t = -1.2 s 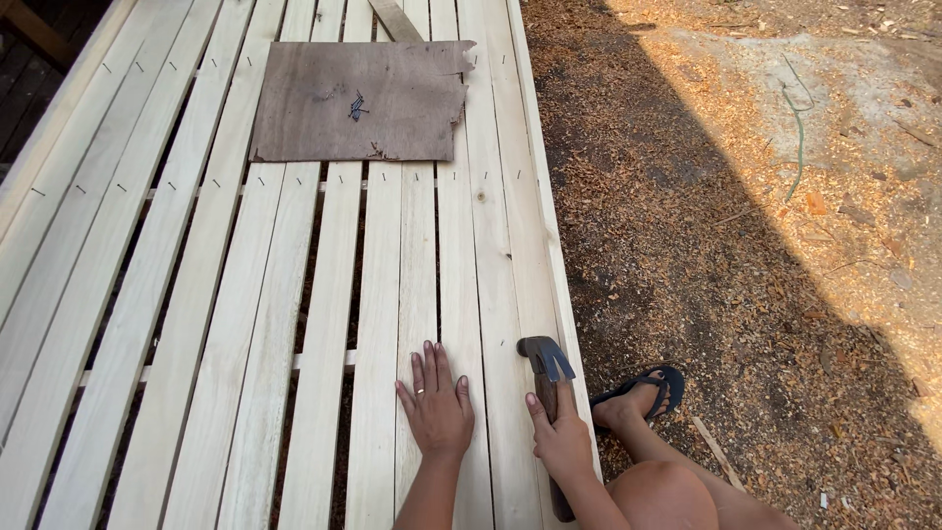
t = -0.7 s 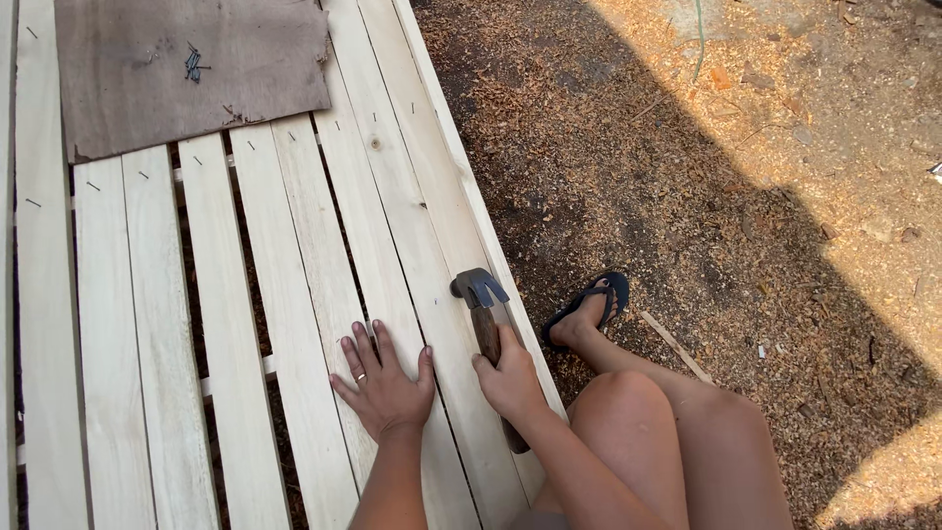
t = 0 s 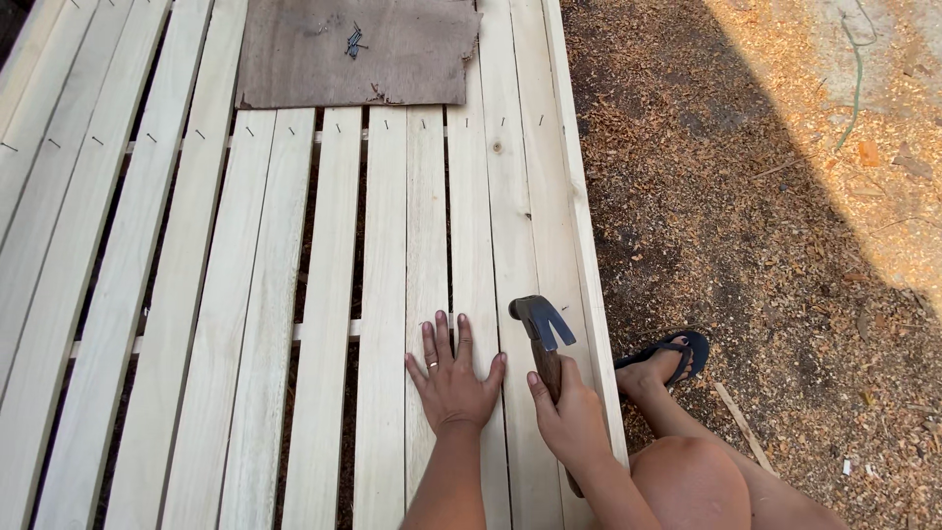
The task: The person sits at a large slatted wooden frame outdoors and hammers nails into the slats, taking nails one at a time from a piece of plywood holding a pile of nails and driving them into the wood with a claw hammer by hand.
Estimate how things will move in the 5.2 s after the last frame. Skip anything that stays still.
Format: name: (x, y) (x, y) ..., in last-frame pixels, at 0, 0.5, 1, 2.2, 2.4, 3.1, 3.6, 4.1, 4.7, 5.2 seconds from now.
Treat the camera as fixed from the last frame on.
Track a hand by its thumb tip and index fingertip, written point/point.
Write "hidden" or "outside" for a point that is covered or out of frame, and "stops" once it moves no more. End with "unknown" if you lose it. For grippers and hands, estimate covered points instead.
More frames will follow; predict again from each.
claw hammer with wooden handle: (549, 362) (562, 359) (563, 358) (577, 356) (567, 363) (564, 353) (547, 352) (553, 349) (570, 358) (551, 353)
left hand: (502, 356)/(459, 314) (501, 352)/(460, 313) (492, 348)/(460, 312) stops

